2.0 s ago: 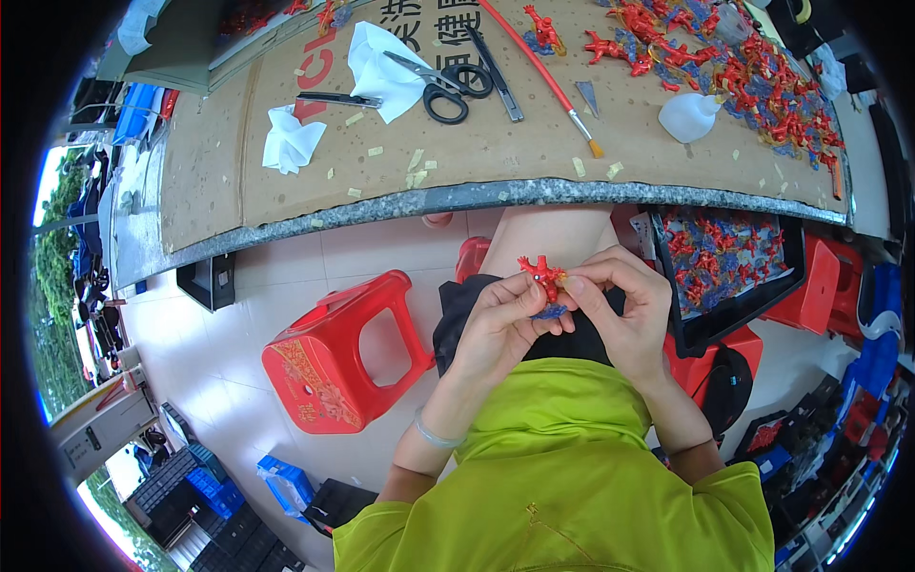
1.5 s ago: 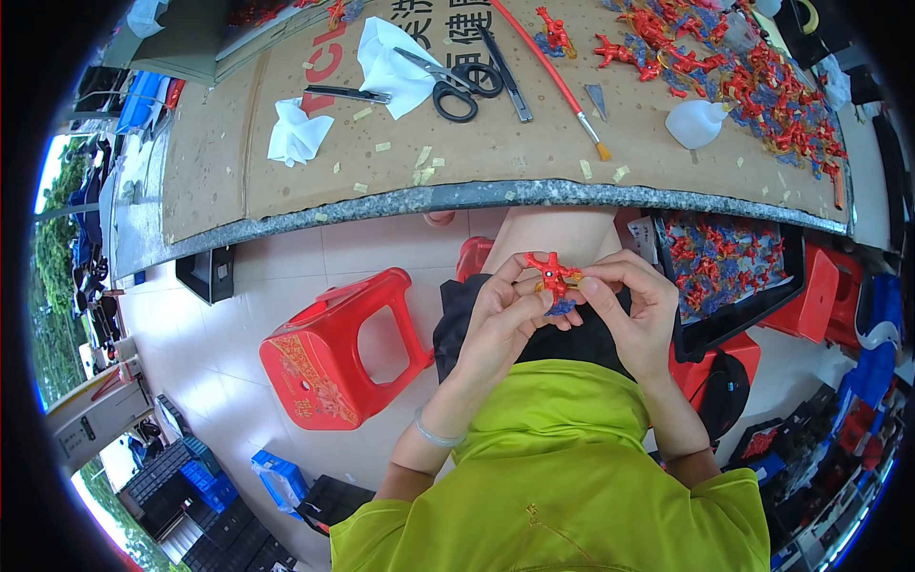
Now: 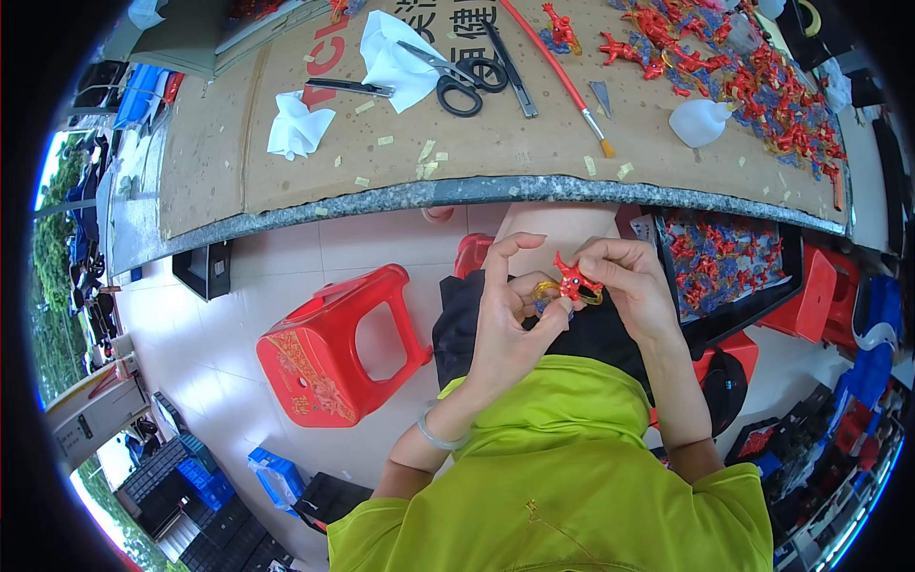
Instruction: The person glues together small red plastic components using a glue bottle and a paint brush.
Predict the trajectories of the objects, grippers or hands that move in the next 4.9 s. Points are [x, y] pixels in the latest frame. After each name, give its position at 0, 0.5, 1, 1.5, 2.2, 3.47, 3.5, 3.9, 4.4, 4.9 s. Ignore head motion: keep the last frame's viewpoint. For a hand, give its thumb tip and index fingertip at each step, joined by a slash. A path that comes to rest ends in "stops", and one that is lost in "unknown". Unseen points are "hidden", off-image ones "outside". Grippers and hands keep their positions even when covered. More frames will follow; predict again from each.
red figurine with gold rings and blue base: [569, 285] [585, 290] [575, 282] [578, 287] [577, 283] [494, 243] [495, 241] [515, 245] [515, 249] [526, 263]
red paint brush: [552, 61] [552, 61] [552, 61] [552, 61] [552, 61] [675, 94] [697, 130] [718, 261] [718, 271] [721, 262]
left hand: [564, 299]/[538, 247] [577, 301]/[562, 247] [570, 300]/[541, 246] [567, 301]/[542, 256] [571, 301]/[547, 257] [496, 262]/[454, 236] [498, 261]/[455, 235] [516, 265]/[478, 244] [515, 270]/[480, 255] [520, 278]/[477, 247]
right hand: [584, 261]/[575, 272] [608, 279]/[594, 261] [595, 270]/[593, 264] [592, 264]/[590, 267] [599, 266]/[596, 265] [619, 129]/[630, 112] [621, 147]/[632, 126] [592, 261]/[609, 252] [585, 283]/[595, 276] [588, 287]/[596, 284]

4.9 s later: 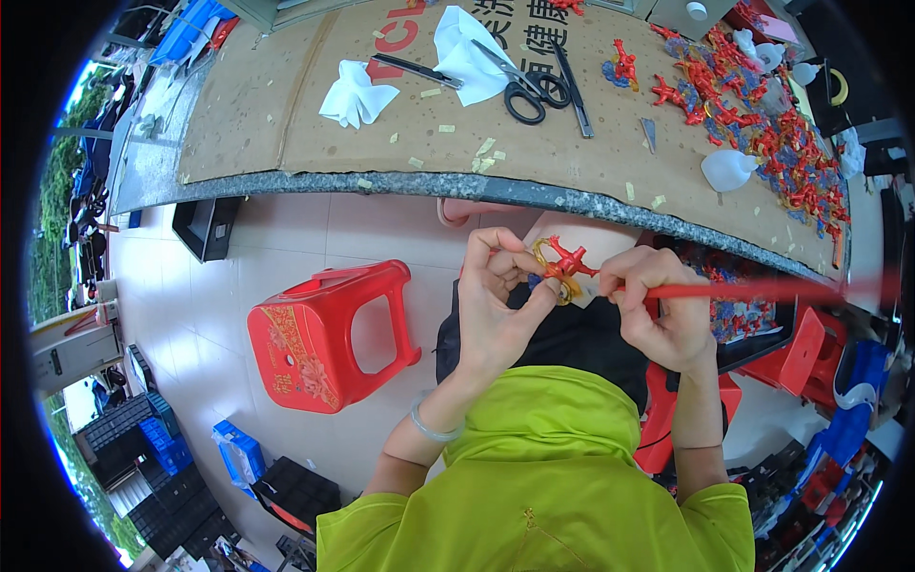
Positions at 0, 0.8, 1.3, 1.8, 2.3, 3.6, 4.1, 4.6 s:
red figurine with gold rings and blue base: [563, 269] [562, 284] [580, 294] [728, 329] hidden hidden hidden hidden
red paint brush: [736, 290] [630, 121] [610, 205] [572, 225] [569, 177] [551, 60] stops
left hand: [554, 282]/[520, 246] [538, 277]/[565, 263] [568, 284]/[594, 292] [588, 274]/[577, 273] [612, 238]/[603, 265] outside outside [539, 130]/[541, 136]
right hand: [624, 296]/[635, 292] [607, 249]/[589, 219] [604, 268]/[598, 266] [740, 320]/[735, 324] [686, 305]/[680, 296] [506, 243]/[524, 272] [510, 244]/[517, 255] [626, 158]/[626, 138]

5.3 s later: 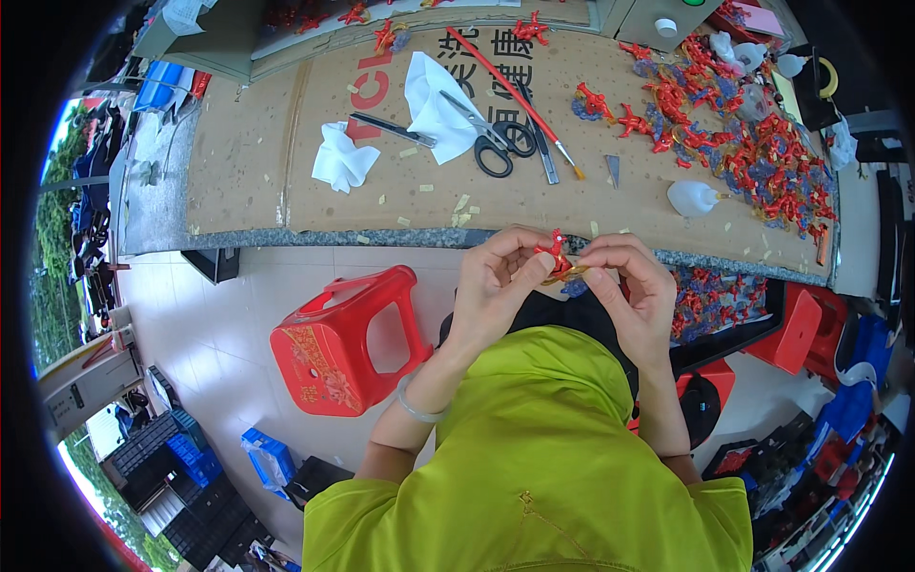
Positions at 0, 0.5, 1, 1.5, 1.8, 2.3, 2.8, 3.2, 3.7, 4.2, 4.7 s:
red figurine with gold rings and blue base: [560, 263] [563, 273] [565, 263] [574, 264] [564, 252] [567, 253] [559, 245] stops
white plastic glue bottle: [692, 197] [692, 197] [692, 197] [692, 197] [692, 197] [693, 197] [670, 266] [657, 293] [650, 293] [644, 301] [643, 303]
left hand: [549, 258]/[555, 249] [550, 263]/[556, 243] [553, 254]/[559, 238] [578, 284]/[573, 237] [566, 270]/[565, 221] [563, 262]/[572, 223] [564, 263]/[558, 212] [557, 266]/[557, 213] stops
right hand: [587, 272]/[588, 256] [578, 291]/[581, 264] [576, 282]/[576, 270] [562, 284]/[571, 271] [673, 245]/[693, 231] [680, 196]/[716, 181] [655, 277]/[689, 230] [631, 311]/[656, 278] [621, 306]/[647, 271] [615, 310]/[645, 276] [611, 312]/[644, 278]

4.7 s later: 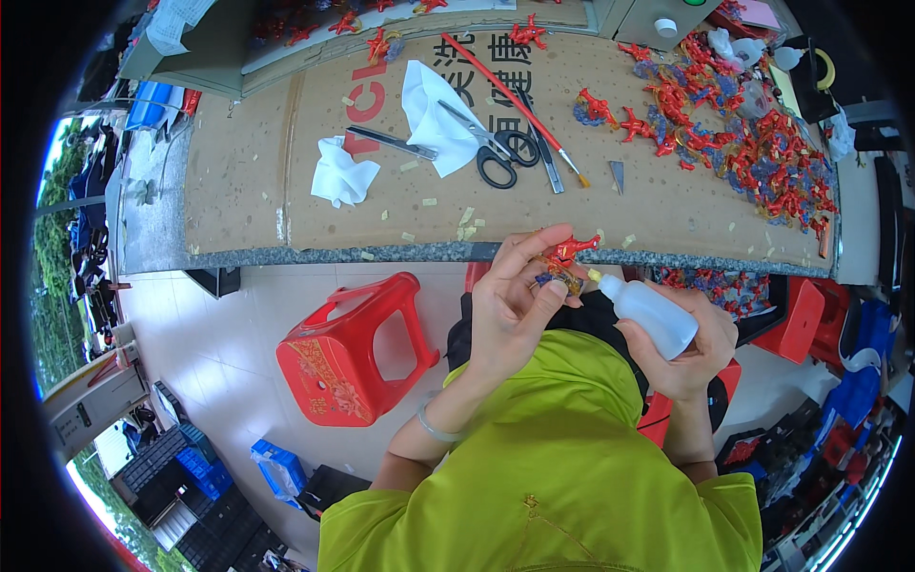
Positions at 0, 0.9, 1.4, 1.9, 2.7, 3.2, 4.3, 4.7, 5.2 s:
red figurine with gold rings and blue base: [563, 262] [561, 257] [563, 262] [587, 284] [585, 290] [584, 288] [588, 297] [592, 273] [594, 272]
white plastic glue bottle: [653, 315] [693, 282] [698, 196] stops
left hand: [567, 281]/[562, 228] [544, 271]/[555, 219] [559, 281]/[543, 226] [582, 298]/[577, 253] [580, 302]/[583, 298] [576, 301]/[579, 298] [567, 288]/[593, 307] [574, 284]/[588, 274] [574, 283]/[560, 258]
right hand: [622, 323]/[654, 289] [680, 305]/[683, 257] [692, 201]/[712, 175] [608, 281]/[609, 272] [597, 270]/[598, 279] [598, 278]/[603, 279] [620, 271]/[613, 258] [607, 273]/[604, 264] [603, 279]/[612, 273]

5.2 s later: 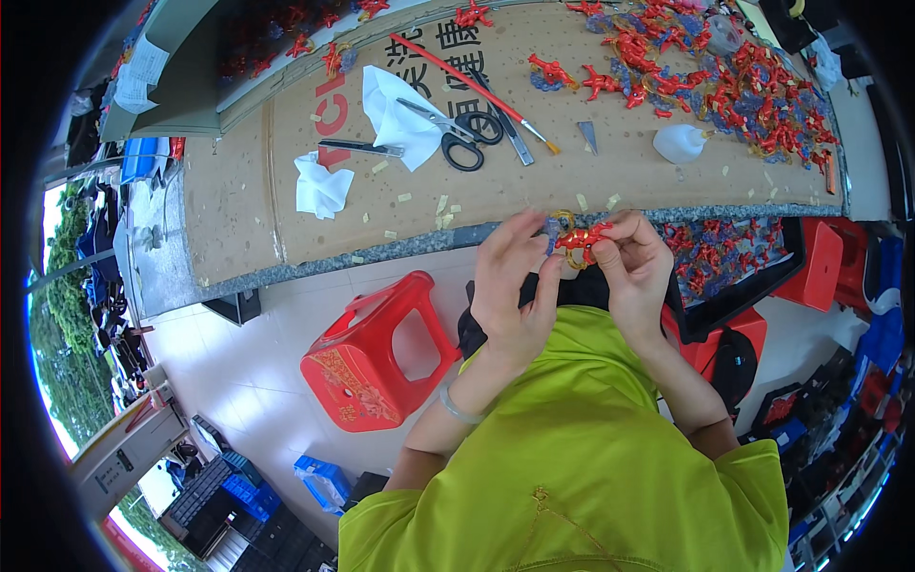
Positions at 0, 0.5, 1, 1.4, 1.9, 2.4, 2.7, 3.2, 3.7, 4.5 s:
red figurine with gold rings and blue base: [576, 240] [574, 255] [573, 258] [569, 254] [583, 251] [576, 248] [578, 246] [586, 258] [566, 257] [563, 267]
left hand: [556, 254]/[531, 230] [547, 254]/[541, 225] [544, 255]/[542, 229] [548, 253]/[538, 223] [554, 263]/[560, 265] [550, 248]/[555, 237] [557, 246]/[557, 233] [564, 257]/[561, 241] [550, 254]/[546, 244] [581, 317]/[552, 249]
right hand: [587, 245]/[596, 238] [586, 257]/[598, 256] [580, 261]/[595, 264] [582, 259]/[594, 263] [603, 253]/[607, 257] [593, 254]/[595, 254] [596, 252]/[598, 254] [597, 262]/[603, 267] [573, 272]/[588, 271] [584, 284]/[578, 277]

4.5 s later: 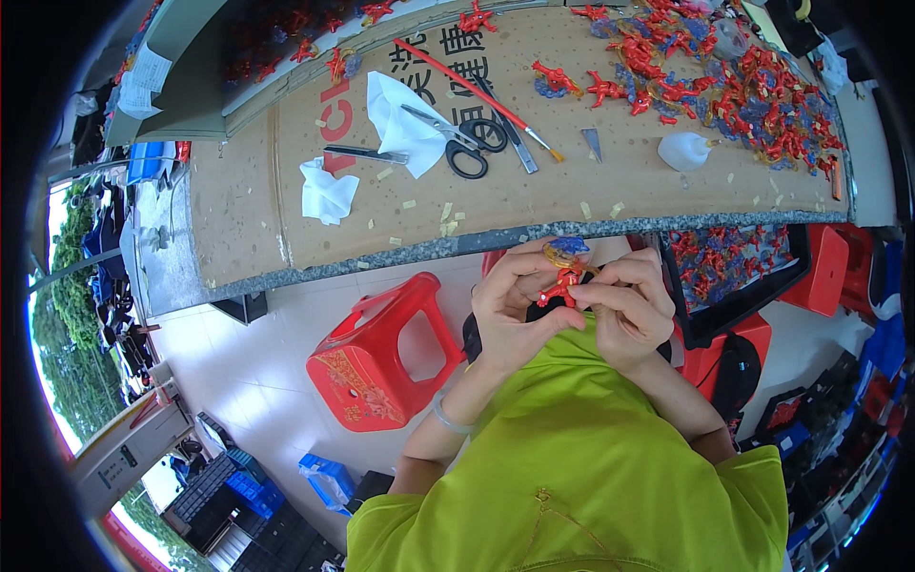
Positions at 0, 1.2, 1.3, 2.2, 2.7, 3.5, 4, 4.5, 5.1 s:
red figurine with gold rings and blue base: [566, 276] [570, 290] [570, 290] [573, 287] [568, 278] [596, 272] [589, 272] [563, 253] [578, 288]
left hand: [584, 326]/[555, 258] [592, 321]/[560, 275] [592, 321]/[560, 275] [585, 331]/[548, 276] [585, 318]/[531, 251] [538, 279]/[538, 223] [572, 299]/[572, 253] [553, 283]/[536, 240] [578, 336]/[565, 235]
right hand: [587, 292]/[581, 287] [588, 273]/[590, 252] [588, 273]/[590, 252] [594, 259]/[579, 241] [588, 252]/[581, 232] [598, 265]/[579, 252] [596, 267]/[573, 262] [597, 239]/[585, 226] [579, 262]/[574, 255]

